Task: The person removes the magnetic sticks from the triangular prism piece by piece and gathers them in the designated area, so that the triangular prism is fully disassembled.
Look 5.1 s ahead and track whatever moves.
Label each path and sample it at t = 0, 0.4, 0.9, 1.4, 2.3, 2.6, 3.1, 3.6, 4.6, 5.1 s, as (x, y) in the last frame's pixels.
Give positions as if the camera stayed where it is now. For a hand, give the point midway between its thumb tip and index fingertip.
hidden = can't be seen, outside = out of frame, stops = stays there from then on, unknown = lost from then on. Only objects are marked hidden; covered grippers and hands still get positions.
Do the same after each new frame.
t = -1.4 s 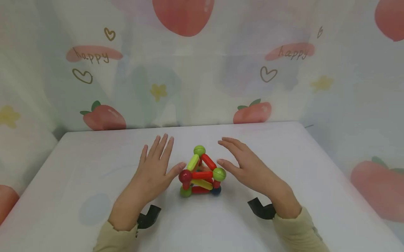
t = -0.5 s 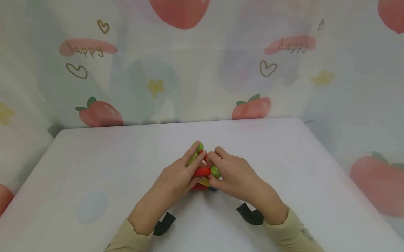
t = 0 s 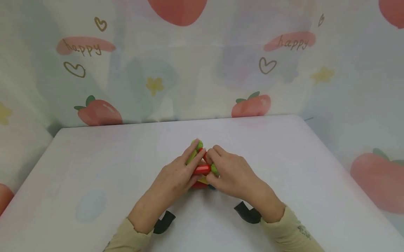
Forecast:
green magnetic ball: (215, 169) (215, 167) (217, 166) (221, 161) (228, 151) (228, 147) (228, 140) (223, 136) stops
right hand: (219, 169) (221, 167) (221, 168) (219, 164) (230, 153) (231, 148) (233, 141) (230, 136) (230, 133) (230, 136)

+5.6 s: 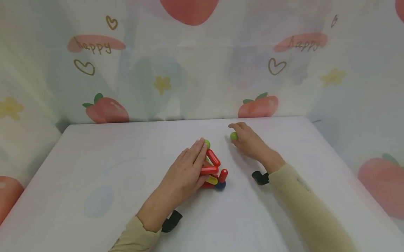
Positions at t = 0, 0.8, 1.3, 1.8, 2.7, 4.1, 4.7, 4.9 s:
short red magnetic stick: (213, 157) (213, 157) (213, 157) (212, 157) (216, 151) (234, 144) (239, 136) (238, 136)
right hand: (237, 134) (235, 142) (219, 150) (216, 152) (222, 149) (238, 143) (241, 136) (242, 137)

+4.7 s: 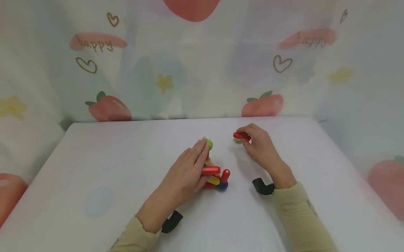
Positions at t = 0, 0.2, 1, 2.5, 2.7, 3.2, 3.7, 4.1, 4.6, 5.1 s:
short red magnetic stick: (242, 136) (242, 135) (243, 144) (238, 146) stops
right hand: (245, 136) (245, 137) (247, 144) (256, 143) (255, 138) (242, 142) (228, 154) (216, 168) (210, 173) (209, 171)

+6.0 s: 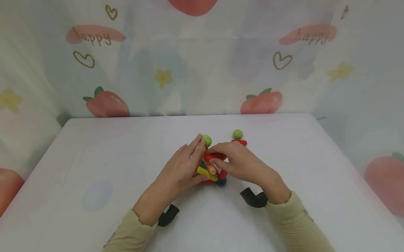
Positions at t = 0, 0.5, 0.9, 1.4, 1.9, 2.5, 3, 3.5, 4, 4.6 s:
short red magnetic stick: (215, 157) (233, 146) (240, 142) (242, 141) (242, 141) (241, 144) stops
right hand: (216, 160) (234, 150) (242, 145) (243, 144) (244, 143) (245, 145) (244, 150) (248, 148) (245, 146) (224, 159)

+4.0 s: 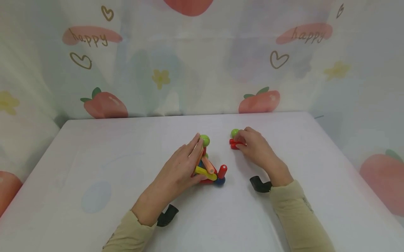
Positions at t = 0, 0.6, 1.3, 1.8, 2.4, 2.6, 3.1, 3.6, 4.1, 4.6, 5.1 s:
long peach magnetic stick: (208, 164) (208, 164) (209, 166) (211, 163) (212, 161) (212, 162) (214, 161) (217, 153) (232, 141) (243, 135) (253, 138)
right hand: (243, 145) (222, 159) (215, 163) (217, 162) (218, 162) (218, 162) (218, 163) (222, 157) (235, 146) (246, 138) (258, 141)

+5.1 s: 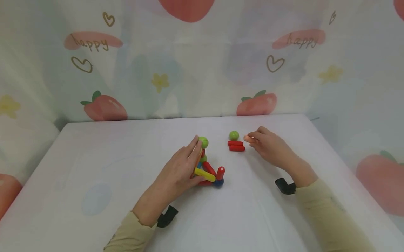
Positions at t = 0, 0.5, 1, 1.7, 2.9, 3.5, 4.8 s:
long peach magnetic stick: (250, 140) (256, 140) (255, 144) (254, 144) (261, 144) stops
right hand: (255, 143) (260, 142) (257, 146) (256, 144) (233, 155) (226, 172) (227, 180)

